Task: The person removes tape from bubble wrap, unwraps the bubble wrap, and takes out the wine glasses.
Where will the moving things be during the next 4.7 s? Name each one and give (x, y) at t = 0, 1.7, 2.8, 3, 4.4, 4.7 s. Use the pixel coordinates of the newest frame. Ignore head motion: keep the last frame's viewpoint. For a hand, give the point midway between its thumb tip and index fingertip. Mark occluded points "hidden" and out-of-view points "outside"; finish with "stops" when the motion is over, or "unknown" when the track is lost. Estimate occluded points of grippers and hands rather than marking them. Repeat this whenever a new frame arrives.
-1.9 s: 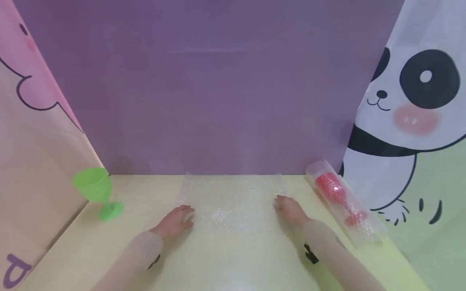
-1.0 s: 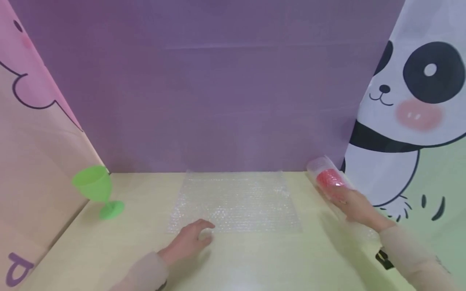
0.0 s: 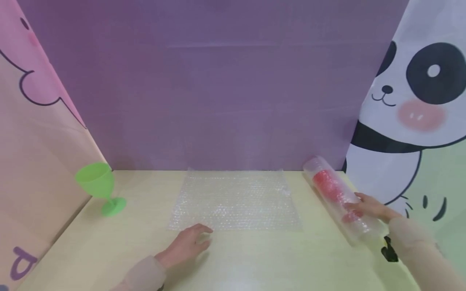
red plastic wine glass: (335, 194) (313, 192) (248, 213) (242, 214) stops
clear bubble wrap sheet: (341, 201) (317, 200) (250, 219) (244, 221) (243, 226) (243, 226)
right hand: (351, 199) (327, 202) (260, 223) (253, 225) (256, 216) (255, 208)

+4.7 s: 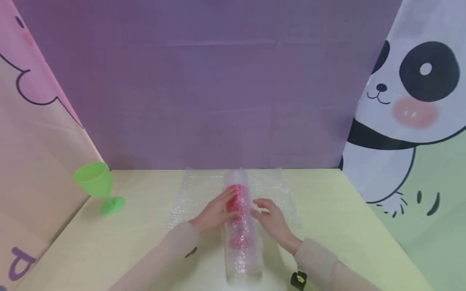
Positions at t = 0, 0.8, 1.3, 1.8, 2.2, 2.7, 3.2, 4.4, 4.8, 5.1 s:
right hand: (253, 206) (243, 205) (246, 207) (246, 207) (247, 207) (247, 207) (248, 205) (252, 203) (261, 205) (275, 208)

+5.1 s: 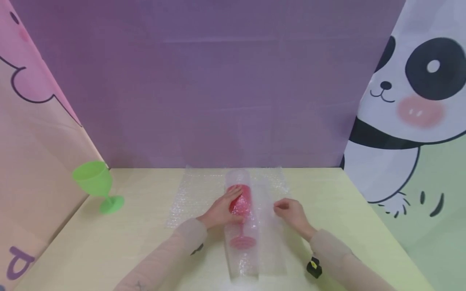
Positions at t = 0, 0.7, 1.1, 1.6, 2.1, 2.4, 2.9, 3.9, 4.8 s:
red plastic wine glass: (241, 213) hidden hidden (241, 212) (234, 213) (230, 213) (234, 212) (229, 213) (223, 213)
right hand: (276, 208) (279, 211) (265, 226) stops

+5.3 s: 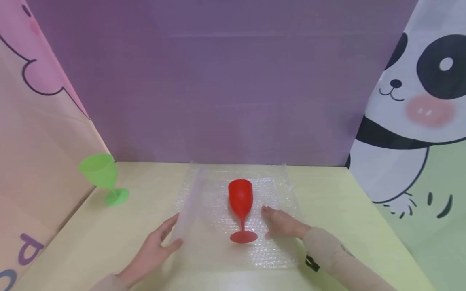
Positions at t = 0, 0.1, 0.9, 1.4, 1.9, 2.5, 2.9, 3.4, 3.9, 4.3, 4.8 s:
clear bubble wrap sheet: (237, 220) (234, 220) (229, 221) stops
left hand: (182, 225) (177, 225) (159, 229) (168, 226) (169, 225) (185, 204) (231, 190) (245, 188) (245, 190) (244, 189) (240, 183)

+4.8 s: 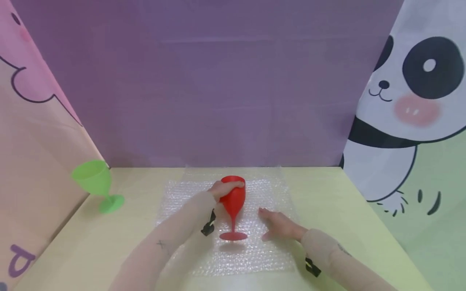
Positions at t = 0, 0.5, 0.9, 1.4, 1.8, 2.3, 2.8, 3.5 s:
red plastic wine glass: (233, 205) (221, 191) (203, 185) (171, 188) (143, 192) (121, 196) (113, 199) (109, 200)
left hand: (235, 185) (226, 171) (207, 164) (171, 170) (139, 176) (117, 182) (108, 185) (104, 186)

